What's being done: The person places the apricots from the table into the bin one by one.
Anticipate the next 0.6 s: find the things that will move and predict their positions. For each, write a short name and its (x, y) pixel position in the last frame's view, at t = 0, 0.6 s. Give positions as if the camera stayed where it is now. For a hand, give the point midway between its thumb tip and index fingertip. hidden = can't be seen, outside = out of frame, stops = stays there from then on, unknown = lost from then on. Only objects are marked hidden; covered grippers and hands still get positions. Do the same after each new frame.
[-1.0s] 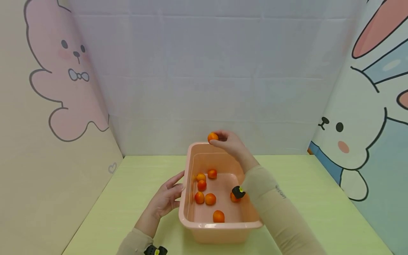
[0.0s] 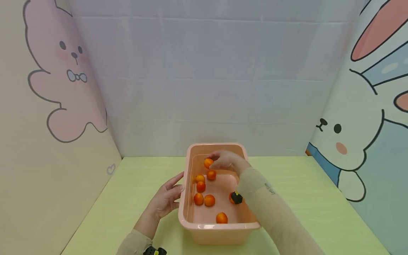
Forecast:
orange-red apricot: (208, 163) (210, 188)

